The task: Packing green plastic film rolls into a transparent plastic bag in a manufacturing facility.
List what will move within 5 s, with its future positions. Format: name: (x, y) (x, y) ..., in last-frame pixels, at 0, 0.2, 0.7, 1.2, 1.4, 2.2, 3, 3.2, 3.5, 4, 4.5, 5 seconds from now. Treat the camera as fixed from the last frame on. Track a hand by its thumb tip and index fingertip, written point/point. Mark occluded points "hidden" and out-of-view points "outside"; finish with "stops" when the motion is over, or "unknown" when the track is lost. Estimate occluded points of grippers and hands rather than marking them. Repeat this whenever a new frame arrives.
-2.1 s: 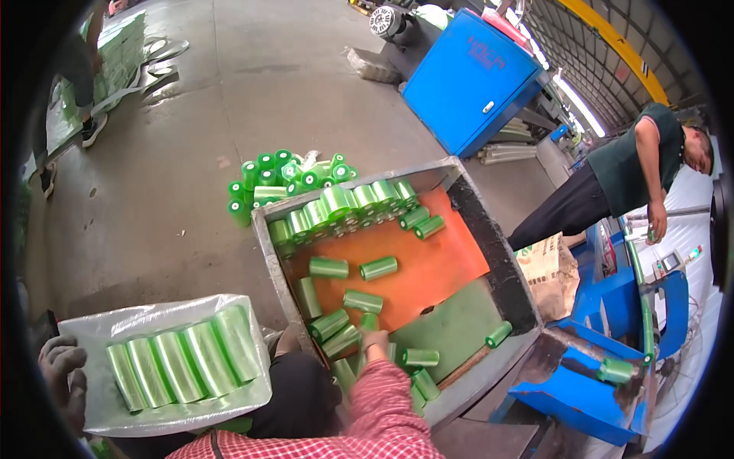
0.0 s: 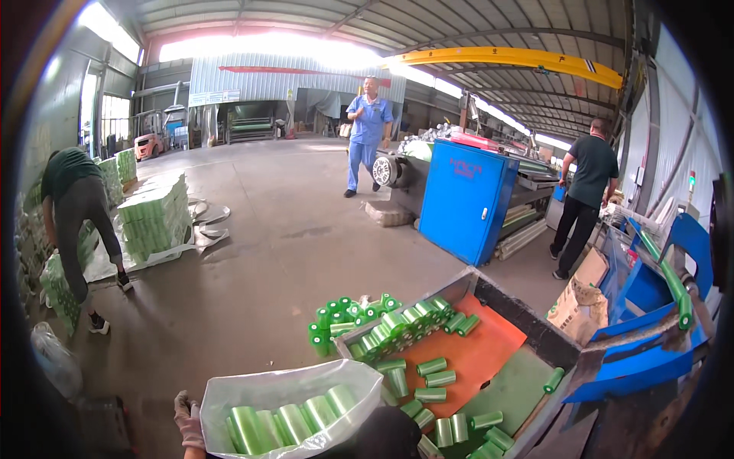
transparent plastic bag of film rolls: (289, 411) (288, 410) (290, 411) (291, 413) (287, 413) (294, 419) (296, 414) (294, 412) (292, 416) (291, 425) (275, 436) (286, 430)
left hand: (194, 405)/(188, 393) (194, 403)/(190, 393) (193, 402)/(191, 395) (188, 402)/(187, 397) (178, 401)/(176, 395) (191, 415)/(185, 407) (187, 425)/(179, 410) (187, 422)/(179, 407) (188, 430)/(176, 413) (183, 426)/(173, 417) (178, 431)/(171, 424) (171, 419)/(164, 408)

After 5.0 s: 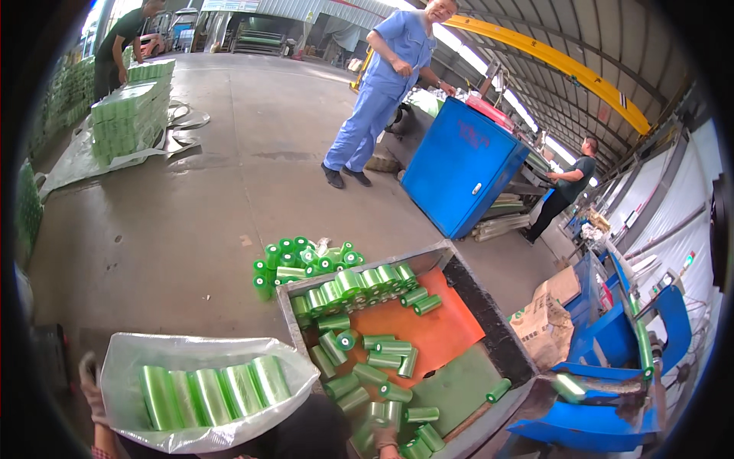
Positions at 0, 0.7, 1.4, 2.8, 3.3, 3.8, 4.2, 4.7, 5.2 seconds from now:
transparent plastic bag of film rolls: (206, 390) (213, 388) (202, 398) (207, 395) (212, 394) (220, 383) (205, 392) (212, 390) (222, 385)
green film roll: (377, 415) (217, 388) (241, 388) hidden hidden hidden hidden hidden hidden
green film roll: hidden hidden hidden hidden hidden hidden hidden (362, 345) (395, 397)
left hand: (92, 366)/(86, 352) outside/(257, 456) (146, 431)/(138, 378) (196, 441)/(186, 417) (186, 426)/(180, 396) (201, 419)/(188, 387) (174, 413)/(186, 389) (184, 419)/(193, 390) (217, 426)/(219, 397)
right hand: (372, 422)/(379, 418) (227, 377)/(221, 354) (296, 345)/(303, 331) (208, 379)/(208, 366) (355, 351)/(357, 343) (359, 383)/(362, 363) (343, 340)/(337, 327) (355, 352)/(358, 345) (413, 396)/(389, 383)

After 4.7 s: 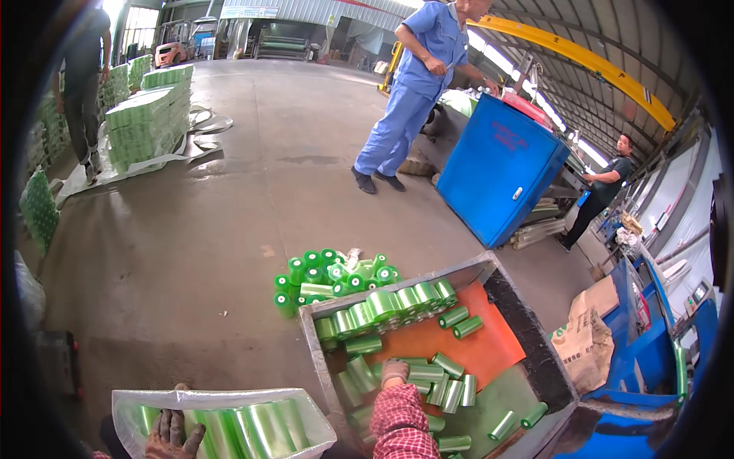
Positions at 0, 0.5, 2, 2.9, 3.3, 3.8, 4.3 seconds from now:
transparent plastic bag of film rolls: (220, 425) (230, 424) (217, 436) (204, 438) (197, 451) (188, 446) (213, 440)
green film roll: (393, 365) (430, 436) (266, 428) hidden hidden hidden hidden
green film roll: hidden hidden (379, 432) (236, 429) (247, 442) hidden hidden
green film roll: hidden (366, 417) (366, 417) (366, 417) (371, 411) outside (248, 424)
left hand: (189, 452)/(199, 425) outside/(226, 436) outside/(185, 419) (90, 412)/(83, 391) unknown
right hand: (385, 372)/(388, 364) (451, 436)/(425, 421) (381, 437)/(373, 436) (247, 385)/(261, 372) (359, 409)/(359, 419) (361, 455)/(310, 419) (418, 356)/(423, 347)

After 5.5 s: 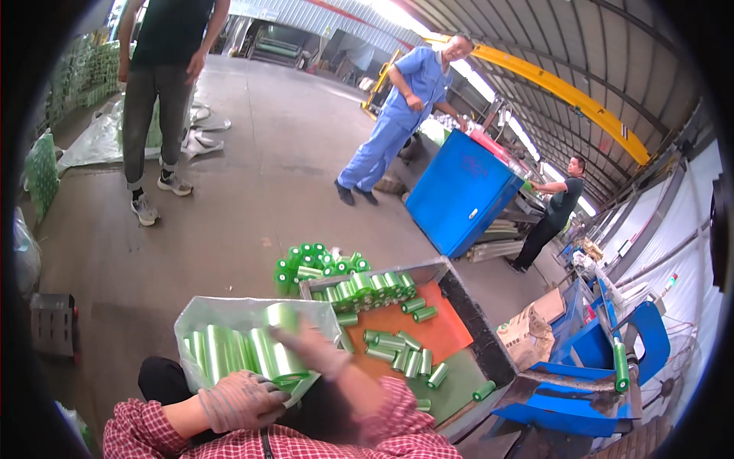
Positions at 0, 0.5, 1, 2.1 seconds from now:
transparent plastic bag of film rolls: (252, 348) (254, 354) (257, 353) (253, 314)
left hand: (275, 413)/(280, 396) (204, 364)/(199, 361) (188, 370)/(190, 352) (210, 300)/(211, 294)
right hand: (282, 334)/(288, 316) (331, 346)/(341, 333) (318, 334)/(316, 328) (306, 277)/(298, 296)

